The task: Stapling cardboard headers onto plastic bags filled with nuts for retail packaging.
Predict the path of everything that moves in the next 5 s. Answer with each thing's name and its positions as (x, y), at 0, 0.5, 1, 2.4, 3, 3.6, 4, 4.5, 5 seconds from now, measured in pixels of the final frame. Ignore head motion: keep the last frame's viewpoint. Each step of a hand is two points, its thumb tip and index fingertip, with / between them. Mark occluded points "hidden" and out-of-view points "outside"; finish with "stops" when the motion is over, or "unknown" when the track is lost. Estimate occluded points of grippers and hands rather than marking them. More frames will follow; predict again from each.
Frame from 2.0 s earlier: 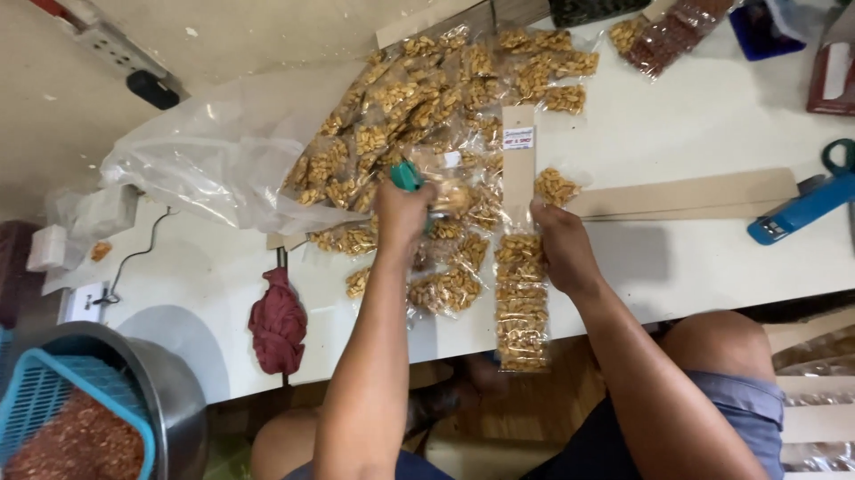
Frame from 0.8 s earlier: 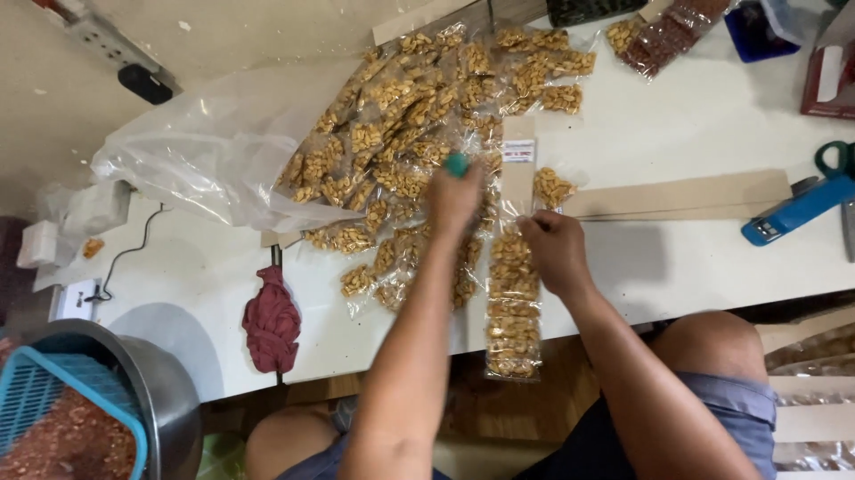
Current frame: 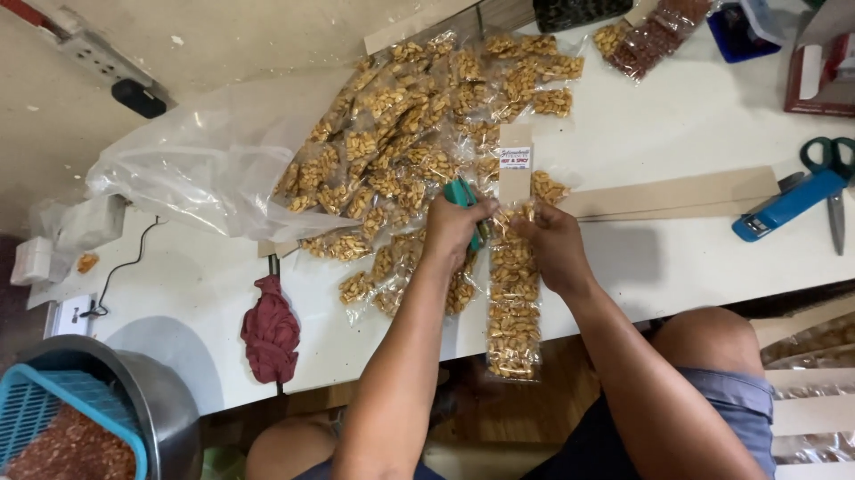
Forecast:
green stapler: (462, 203) (465, 197) (475, 190) (527, 184) (513, 165) (383, 387) (411, 386) (433, 391) (459, 389)
cardboard header strip with nut packets: (514, 252) (512, 253) (519, 253) (547, 253) (531, 265) outside outside hidden hidden
labelled cardboard header strip: (661, 192) (661, 192) (661, 192) (661, 192) (661, 192) (661, 192) (661, 192) (661, 192) (621, 203)
small clear nut packet: (548, 188) (548, 188) (548, 188) (563, 205) (536, 227) hidden hidden hidden hidden
left hand: (500, 207)/(483, 198) (499, 212)/(483, 195) (512, 203)/(492, 197) (564, 218)/(539, 197) (526, 125)/(534, 143) (401, 364)/(404, 369) (429, 371)/(427, 382) (452, 380)/(450, 369) (462, 407)/(469, 381)
right hand: (502, 214)/(511, 220) (517, 196)/(525, 198) (529, 203)/(532, 207) (572, 191)/(569, 200) (540, 204)/(540, 204) outside outside (756, 346)/(745, 318) (648, 218)/(649, 195)

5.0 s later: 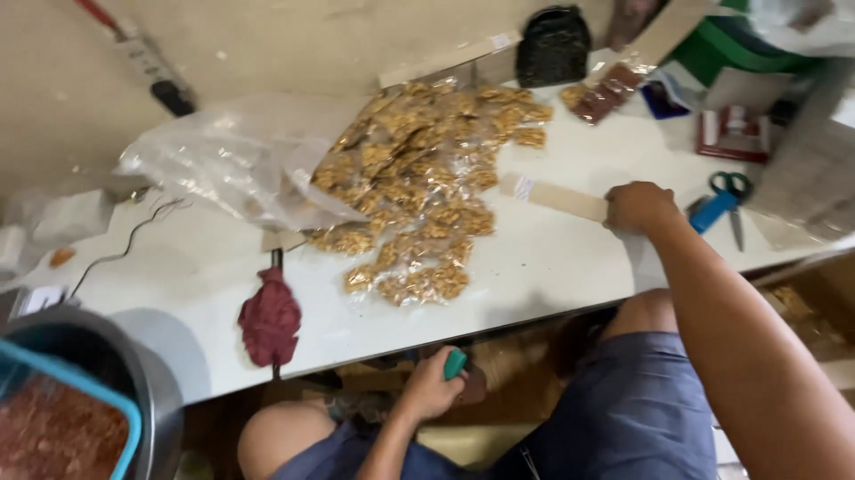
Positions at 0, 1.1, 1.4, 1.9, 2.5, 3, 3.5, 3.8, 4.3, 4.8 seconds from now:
green stapler: (454, 363) (439, 304) (450, 315) (434, 314) (425, 312) (426, 284) (378, 281) (414, 273) (430, 304) (412, 287)
labelled cardboard header strip: (588, 205) (458, 261) (473, 251) (445, 241) (455, 210) (433, 214) (456, 233) (455, 230) (466, 216) (442, 205)
small clear nut packet: hidden hidden (486, 337) (474, 337) (468, 328) (466, 331) (472, 328) (470, 327) hidden hidden
small clear nut packet: hidden (401, 283) (401, 283) (401, 283) (401, 283) (401, 283) (401, 283) (424, 244) (470, 315) (465, 317)
left hand: (458, 378)/(463, 356) (461, 320)/(452, 304) (465, 332)/(459, 314) (454, 324)/(447, 313) (442, 313)/(432, 302) (429, 261)/(437, 271) (400, 296)/(378, 287) (428, 286)/(417, 265) (461, 305)/(445, 301) (429, 270)/(427, 278)
right hand: (608, 219)/(607, 204) (470, 287)/(476, 283) (478, 287)/(478, 287) (464, 310)/(465, 300) (463, 303)/(472, 286) (465, 310)/(468, 294) (474, 297)/(473, 288) (486, 275)/(475, 287) (475, 287)/(476, 293) (466, 295)/(468, 294)

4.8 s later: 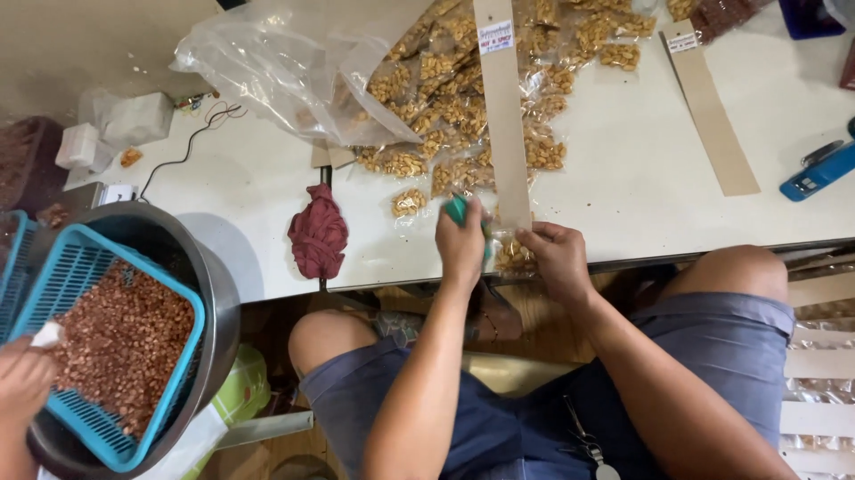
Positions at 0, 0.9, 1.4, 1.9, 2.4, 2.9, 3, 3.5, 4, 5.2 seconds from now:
green stapler: (461, 216) (473, 195) (479, 214) (488, 190) (444, 164) (501, 162) (490, 152) (543, 141) (553, 162) (488, 169)
labelled cardboard header strip: (505, 127) (506, 143) (523, 140) (507, 129) (540, 116) (542, 116) (540, 115) (610, 125) (606, 111) (572, 145)
small clear nut packet: (409, 203) (505, 239) (522, 242) (519, 250) hidden hidden hidden hidden hidden hidden
small clear nut packet: hidden hidden hidden hidden hidden hidden hidden (510, 135) (582, 170) (566, 193)
left hand: (481, 200)/(478, 208) (471, 226)/(474, 187) (508, 221)/(494, 217) (491, 157)/(501, 172) (469, 174)/(456, 160) (532, 168)/(512, 164) (523, 146)/(508, 151) (552, 142)/(532, 143) (578, 180)/(564, 167) (486, 181)/(490, 157)
right hand: (518, 231)/(520, 230) (540, 194)/(517, 210) (523, 207)/(523, 215) (523, 220)/(525, 219) (561, 163)/(551, 173) (544, 183)/(543, 184) (542, 181)/(541, 183) (592, 174)/(590, 169) (593, 153)/(587, 162) (584, 150)/(579, 156)

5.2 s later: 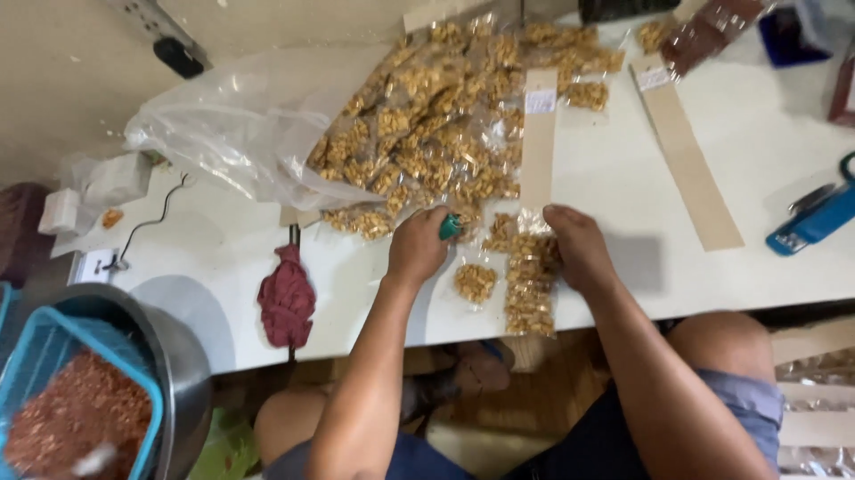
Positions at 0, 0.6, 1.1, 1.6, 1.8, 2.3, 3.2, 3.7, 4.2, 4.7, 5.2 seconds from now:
green stapler: (449, 228) (472, 182) (490, 186) (421, 201) (478, 208) (486, 220) (501, 169) (470, 191) (462, 195) (441, 235) (418, 224)
labelled cardboard header strip: (536, 197) (535, 194) (518, 202) (520, 212) (529, 210) (528, 212) (526, 214) (498, 225) (505, 225) (516, 228) (519, 227)
small clear nut packet: hidden hidden hidden (464, 194) (522, 217) (525, 223) hidden hidden hidden hidden hidden
left hand: (448, 240)/(450, 215) (509, 189)/(489, 183) (508, 153)/(510, 173) (465, 203)/(451, 194) (511, 220)/(494, 211) (492, 222)/(500, 205) (509, 124)/(519, 151) (464, 147)/(479, 168) (497, 190)/(482, 189) (438, 249)/(434, 237) (414, 238)/(412, 222)
right hand: (547, 205)/(545, 206) (539, 212)/(538, 219) (528, 219)/(528, 219) (549, 197)/(532, 213) (532, 205)/(527, 210) (532, 207)/(530, 210) (532, 208)/(532, 205) (506, 223)/(504, 219) (509, 223)/(506, 217) (528, 217)/(525, 211) (528, 195)/(526, 200)

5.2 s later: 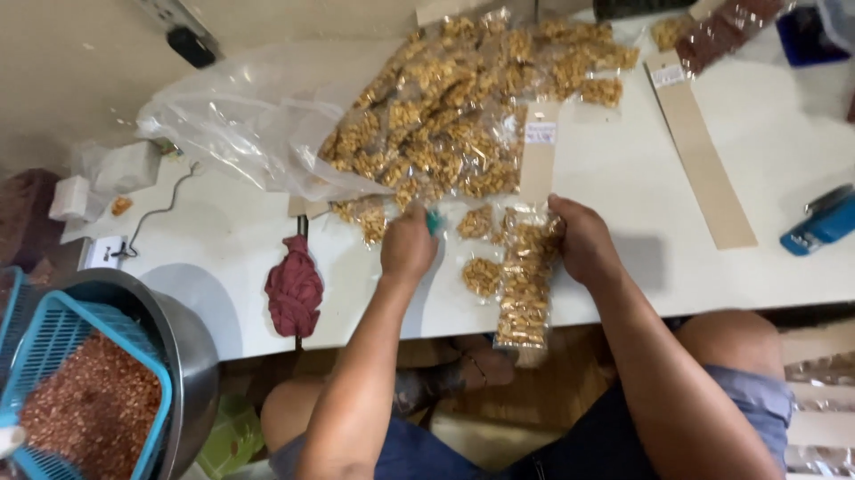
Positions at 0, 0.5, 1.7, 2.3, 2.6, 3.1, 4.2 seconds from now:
green stapler: (432, 221) (480, 188) (444, 222) (511, 161) (510, 175) (519, 159) (499, 178)
labelled cardboard header strip: (533, 227) (532, 231) (533, 233) (541, 236) (545, 236) (537, 245) (535, 252)
small clear nut packet: (481, 276) (481, 276) (481, 276) (481, 276) (481, 276) hidden (547, 202)
left hand: (427, 235)/(425, 219) (509, 204)/(495, 182) (439, 230)/(437, 224) (532, 188)/(521, 162) (534, 191)/(525, 181) (537, 123)/(550, 141) (538, 189)/(511, 181)
right hand: (544, 194)/(541, 200) (565, 190)/(543, 206) (538, 212)/(545, 205) (557, 189)/(549, 197) (555, 200)/(557, 205) (551, 206)/(551, 204) (558, 194)/(554, 203)

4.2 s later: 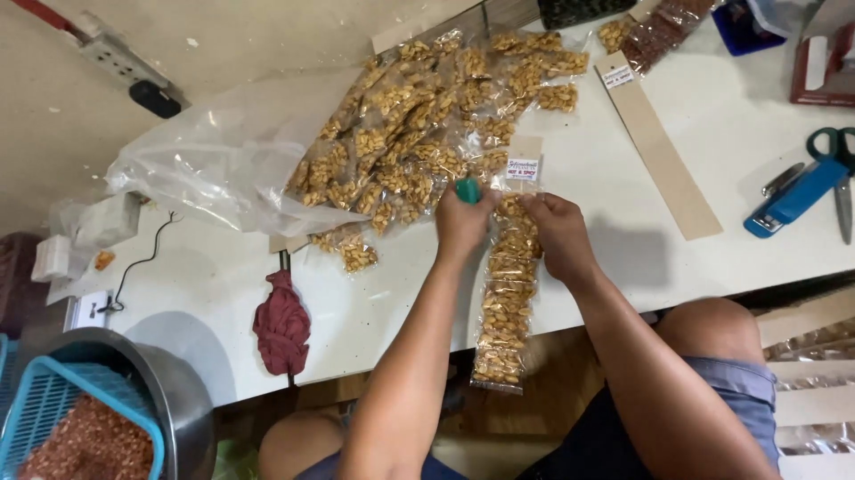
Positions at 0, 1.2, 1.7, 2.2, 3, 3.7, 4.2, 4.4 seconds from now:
green stapler: (468, 191) (437, 279) (448, 285) (473, 275) (446, 293) stops
labelled cardboard header strip: (512, 259) (539, 250) stops
small clear nut packet: (516, 209) (525, 172) stops
small red and white staple box: hidden outside (710, 94) (599, 132) (355, 289) (344, 302) (327, 323) (332, 323)
left hand: (505, 197)/(480, 192) (431, 268)/(437, 256) (451, 282)/(458, 279) (489, 289)/(457, 253) (363, 308)/(355, 296) (339, 312)/(341, 301) (325, 312)/(346, 303) (331, 312)/(349, 299)
right hand: (525, 200)/(523, 209) (606, 120)/(623, 101) (845, 57)/outside (607, 143)/(604, 129) (378, 269)/(388, 266) (369, 274)/(381, 261) (373, 273)/(391, 270) (378, 274)/(395, 270)

